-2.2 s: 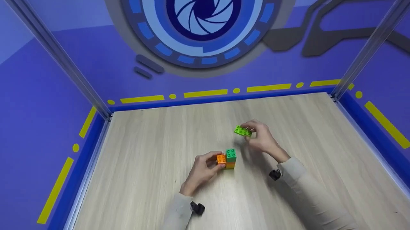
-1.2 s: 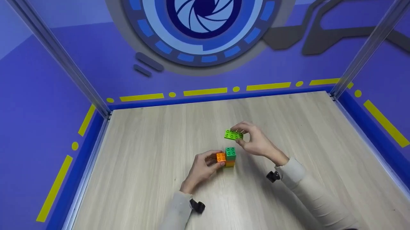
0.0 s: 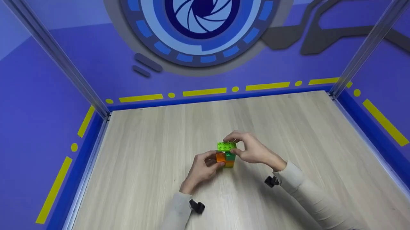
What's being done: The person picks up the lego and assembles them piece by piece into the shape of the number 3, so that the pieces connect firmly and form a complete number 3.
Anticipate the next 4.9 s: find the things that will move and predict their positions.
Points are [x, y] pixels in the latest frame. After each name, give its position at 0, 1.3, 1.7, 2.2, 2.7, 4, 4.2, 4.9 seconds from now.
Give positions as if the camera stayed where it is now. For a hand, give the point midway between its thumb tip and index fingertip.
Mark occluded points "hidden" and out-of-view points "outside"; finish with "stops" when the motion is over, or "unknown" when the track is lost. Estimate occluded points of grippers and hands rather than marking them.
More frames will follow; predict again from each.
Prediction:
right hand: [229, 149] [229, 154] [229, 154] [229, 155] [229, 154] [229, 155] [230, 155] [233, 160]

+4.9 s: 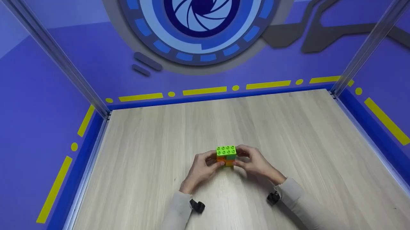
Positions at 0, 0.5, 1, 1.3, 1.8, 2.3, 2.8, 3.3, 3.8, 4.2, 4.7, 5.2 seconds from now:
lime green flat lego brick: [226, 151] [226, 150] [227, 146] [226, 140] [225, 135] [224, 131] [223, 128] stops
green, orange and yellow lego stack: [227, 160] [227, 160] [227, 158] [228, 155] [227, 151] [226, 147] [226, 143] [224, 141] stops
left hand: [226, 159] [226, 159] [227, 157] [227, 154] [224, 152] [223, 149] [222, 145] [220, 144] stops
right hand: [233, 159] [233, 159] [234, 157] [235, 155] [234, 151] [233, 147] [234, 142] [232, 141] [231, 140] stops

